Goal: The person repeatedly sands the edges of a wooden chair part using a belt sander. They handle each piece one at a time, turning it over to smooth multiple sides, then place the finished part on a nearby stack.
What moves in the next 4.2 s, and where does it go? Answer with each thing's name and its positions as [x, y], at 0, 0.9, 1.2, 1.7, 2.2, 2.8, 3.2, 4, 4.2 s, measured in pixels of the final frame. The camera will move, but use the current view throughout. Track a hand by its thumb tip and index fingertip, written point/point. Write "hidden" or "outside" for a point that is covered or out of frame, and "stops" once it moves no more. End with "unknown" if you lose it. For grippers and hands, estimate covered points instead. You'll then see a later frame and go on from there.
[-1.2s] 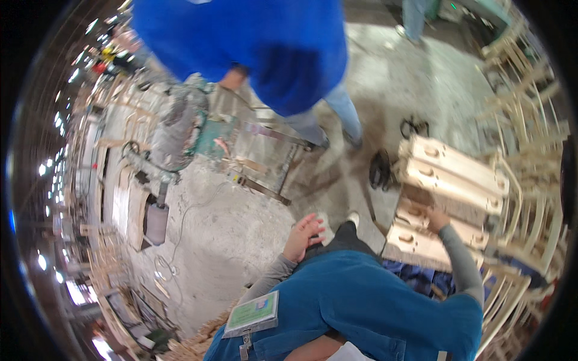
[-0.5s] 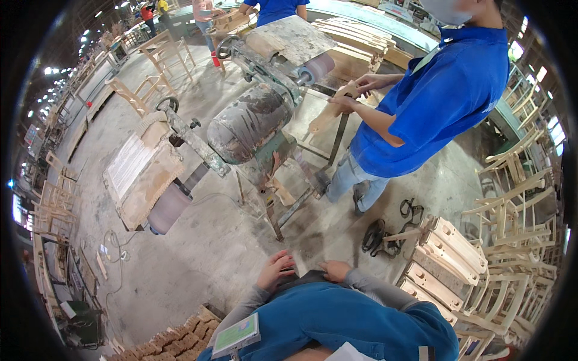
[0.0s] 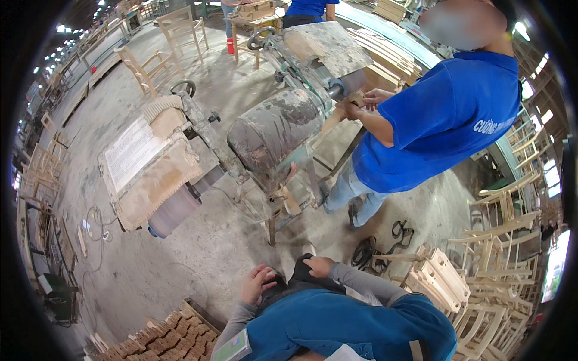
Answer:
left hand: [265, 270]/[264, 265] [279, 232]/[277, 230] [273, 245]/[269, 243] [276, 270]/[272, 267] [255, 314]/[250, 311] outside outside outside outside
right hand: [311, 272]/[304, 261] [329, 218]/[323, 214] [328, 220]/[323, 217] [321, 226]/[320, 226] [336, 218]/[335, 218] [302, 247]/[299, 246] [267, 290]/[262, 286] [187, 350]/[193, 354] outside

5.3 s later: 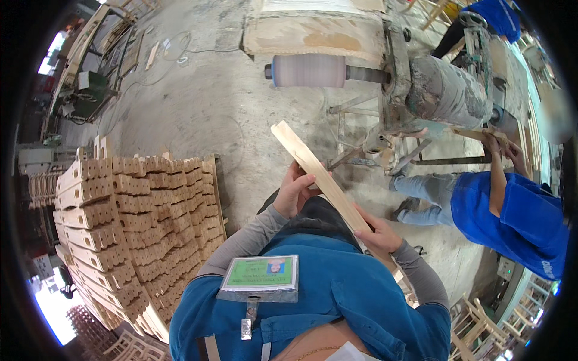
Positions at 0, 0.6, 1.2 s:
curved wooden chair slat with end holes: [336, 197] [343, 192] [312, 171]
left hand: [311, 171]/[312, 155] [320, 134]/[327, 137] [312, 113]/[322, 122]
right hand: [355, 235]/[354, 204] [358, 225]/[352, 199] [323, 200]/[327, 187]

